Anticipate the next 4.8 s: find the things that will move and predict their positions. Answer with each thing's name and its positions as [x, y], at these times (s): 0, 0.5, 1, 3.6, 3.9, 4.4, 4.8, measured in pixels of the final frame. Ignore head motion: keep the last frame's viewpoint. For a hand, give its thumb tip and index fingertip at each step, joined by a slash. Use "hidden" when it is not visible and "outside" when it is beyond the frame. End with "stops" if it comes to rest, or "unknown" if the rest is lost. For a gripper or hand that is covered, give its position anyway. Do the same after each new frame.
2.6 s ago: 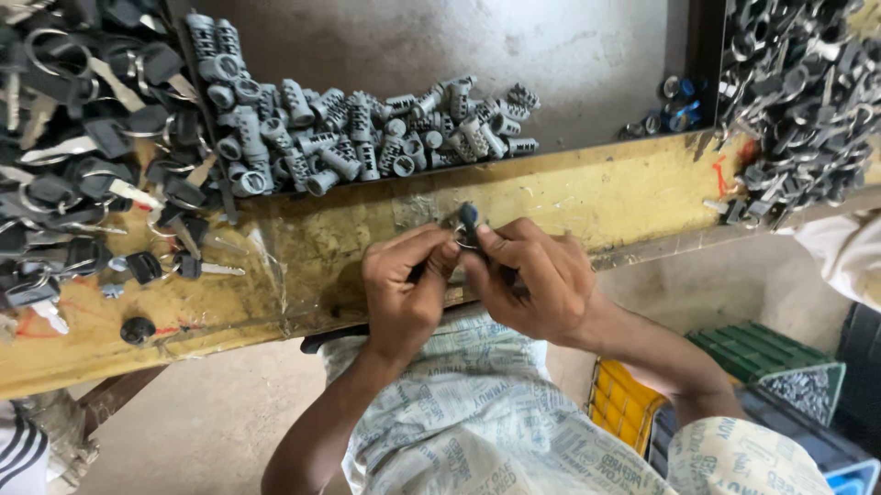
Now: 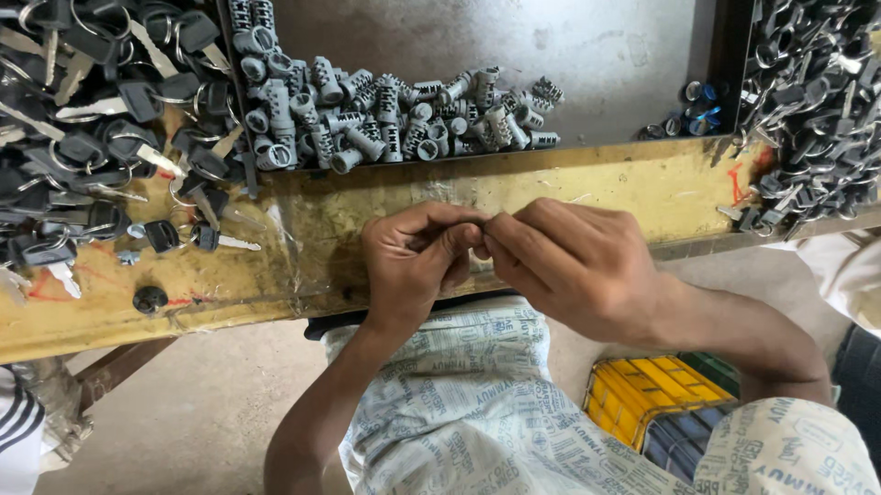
tiny metal lock part: hidden hidden hidden hidden [472, 230] [515, 255] [504, 232]
left hand: [472, 226]/[482, 219] [468, 221]/[477, 223] [461, 215]/[474, 218] [433, 215]/[442, 222] [451, 226]/[468, 230] [494, 250]/[508, 248] [491, 236]/[498, 229]

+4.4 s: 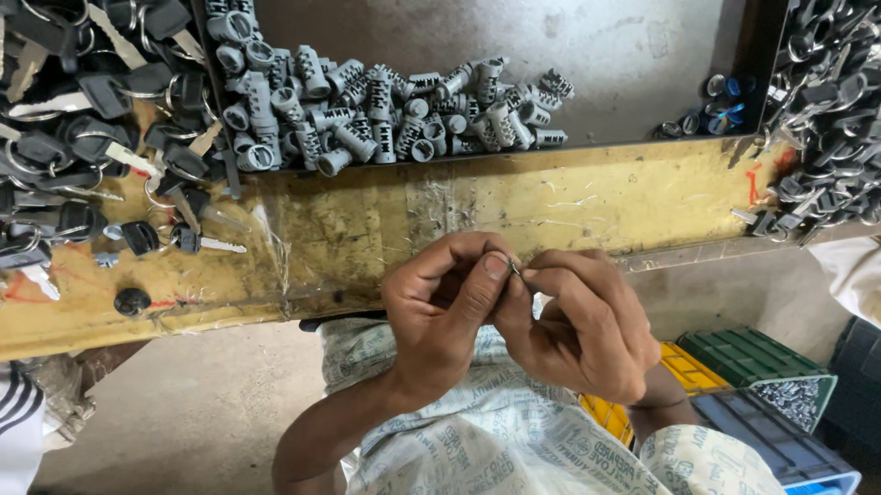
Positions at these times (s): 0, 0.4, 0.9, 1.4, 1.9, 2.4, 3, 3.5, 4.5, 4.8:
grey slotted lock cylinder: hidden hidden hidden hidden hidden [532, 249] [537, 258] [526, 260] [496, 242] [490, 235]
tiny metal lock part: [513, 267] [502, 241] [481, 235] [468, 216] [489, 224] [513, 233] [521, 240] hidden hidden hidden
left hand: [491, 262]/[506, 258] [489, 245]/[496, 237] [471, 238]/[480, 240] [460, 221]/[464, 226] [451, 216]/[458, 224] [502, 245]/[511, 257] [513, 252]/[523, 254] [516, 256]/[509, 259] [495, 230]/[496, 225] [493, 228]/[492, 223]
right hand: [512, 267]/[534, 258] [515, 239]/[522, 224] [525, 168]/[513, 179] [528, 19]/outside outside [529, 259]/[538, 222] [588, 270]/[536, 225] [579, 269]/[534, 231] [735, 83]/[740, 72] [677, 72]/[685, 67]

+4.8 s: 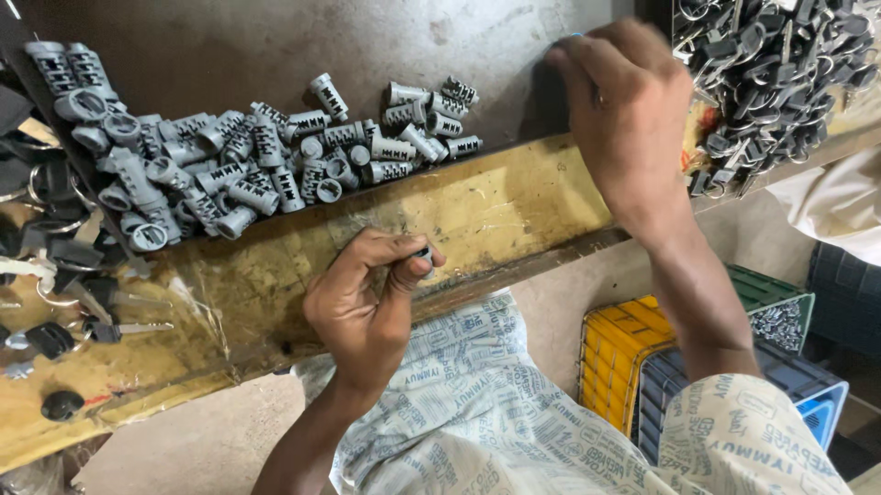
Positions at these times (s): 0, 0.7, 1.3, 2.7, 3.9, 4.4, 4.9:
grey slotted lock cylinder: [423, 258] [478, 275] [490, 329] [451, 247] [455, 258] [430, 234] hidden
small blue lock cap: hidden [497, 263] [496, 326] [458, 242] [460, 253] hidden hidden
black-headed keys on a ring: hidden hidden hidden hidden [471, 228] [463, 208] [430, 205]
left hand: [425, 250]/[422, 246] [462, 267]/[469, 265] [482, 321]/[480, 291] [469, 247]/[463, 225] [462, 256]/[462, 239] [434, 258]/[460, 224] [428, 271]/[415, 239]
right hand: [578, 54]/[584, 49] [510, 258]/[516, 247] [471, 340]/[497, 302] outside/[851, 11] [472, 254]/[494, 250] unknown

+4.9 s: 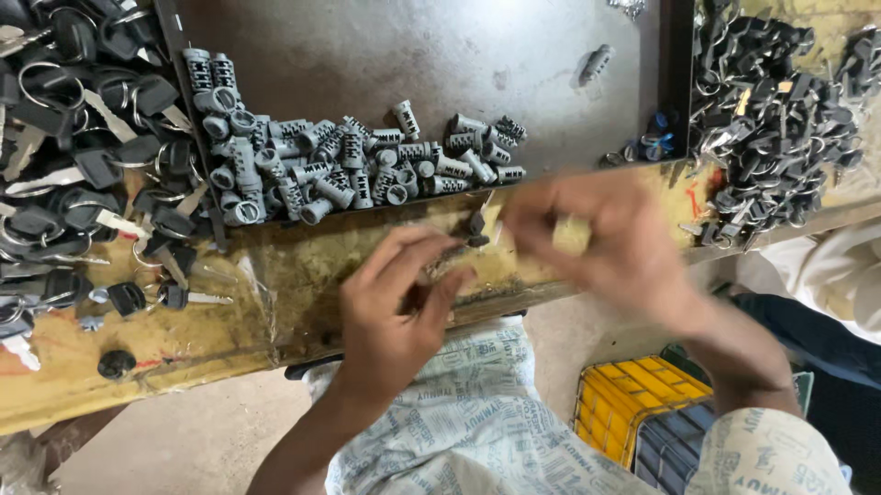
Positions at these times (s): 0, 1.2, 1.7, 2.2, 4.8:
left hand: [468, 278]/[459, 248] [390, 244]/[397, 249] [462, 273]/[459, 269] [483, 288]/[475, 280] [376, 253]/[384, 258]
right hand: [520, 215]/[512, 216] [429, 4]/[440, 9] [499, 267]/[507, 259] [501, 275]/[510, 269] [307, 65]/[331, 60]

